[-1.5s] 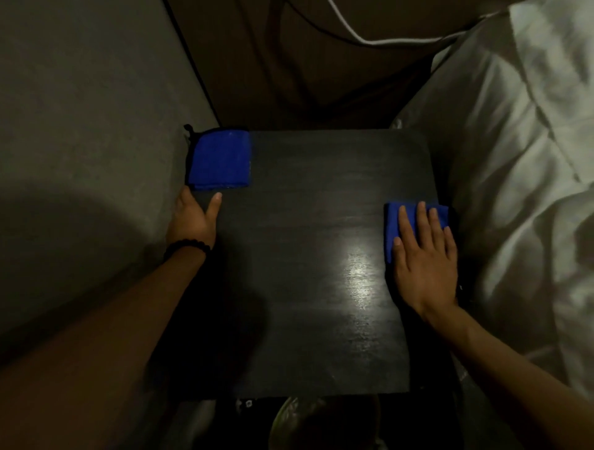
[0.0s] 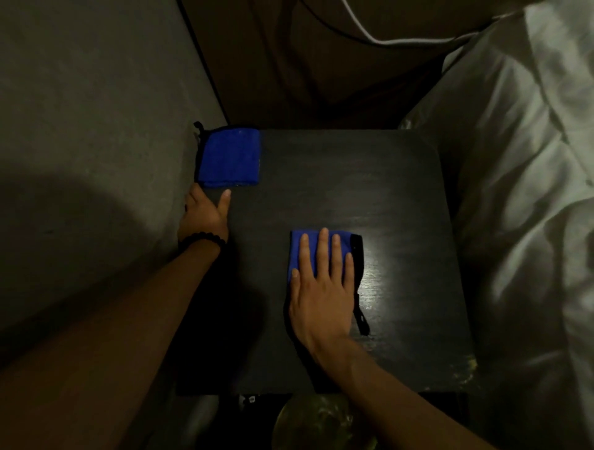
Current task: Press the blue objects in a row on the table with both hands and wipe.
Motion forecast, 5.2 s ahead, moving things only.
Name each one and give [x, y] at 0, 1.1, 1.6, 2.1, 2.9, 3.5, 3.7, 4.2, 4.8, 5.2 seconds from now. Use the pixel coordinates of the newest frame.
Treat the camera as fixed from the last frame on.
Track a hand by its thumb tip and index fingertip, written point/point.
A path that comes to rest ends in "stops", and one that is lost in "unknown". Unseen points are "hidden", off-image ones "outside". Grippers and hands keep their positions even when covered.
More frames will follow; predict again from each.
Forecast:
folded blue cloth with black trim: [324, 264] [229, 266] [243, 294] [313, 297] [422, 291] [433, 341] [432, 346] [349, 353] [247, 337] [210, 336]
right hand: [297, 268]/[310, 234] [203, 294]/[202, 261] [235, 325]/[219, 293] [305, 323]/[289, 288] [406, 303]/[405, 271] [413, 344]/[418, 314] [409, 345]/[417, 318] [320, 367]/[331, 328] [223, 372]/[225, 328] [190, 367]/[186, 325]

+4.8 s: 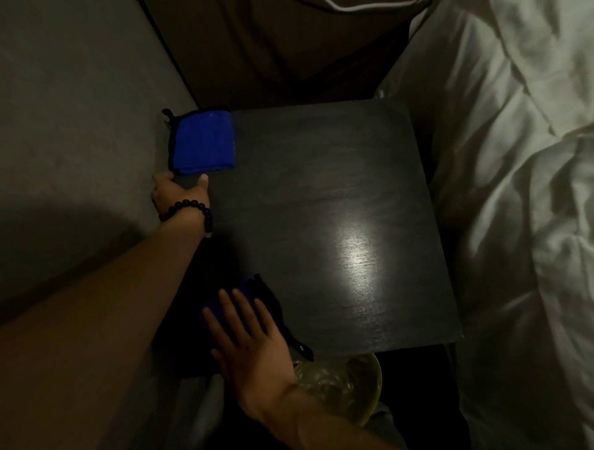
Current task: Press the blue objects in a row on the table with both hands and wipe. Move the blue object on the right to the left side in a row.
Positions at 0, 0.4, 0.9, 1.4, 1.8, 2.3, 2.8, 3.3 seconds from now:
folded blue cloth with black trim: [241, 317] [204, 320] [199, 344] [329, 346] [384, 341] [343, 231] [269, 95] [262, 126]
left hand: [204, 174]/[175, 174] [204, 174]/[175, 174] [205, 173]/[175, 173] [205, 173]/[175, 174] [205, 174]/[173, 174] [206, 176]/[173, 175] [225, 159]/[208, 120] [248, 170]/[246, 126]
right hand: [220, 352]/[218, 311] [188, 351]/[179, 312] [214, 371]/[193, 342] [341, 362]/[306, 358] [401, 361]/[369, 347] [369, 230]/[345, 220] [291, 117]/[278, 92] [273, 159]/[251, 136]

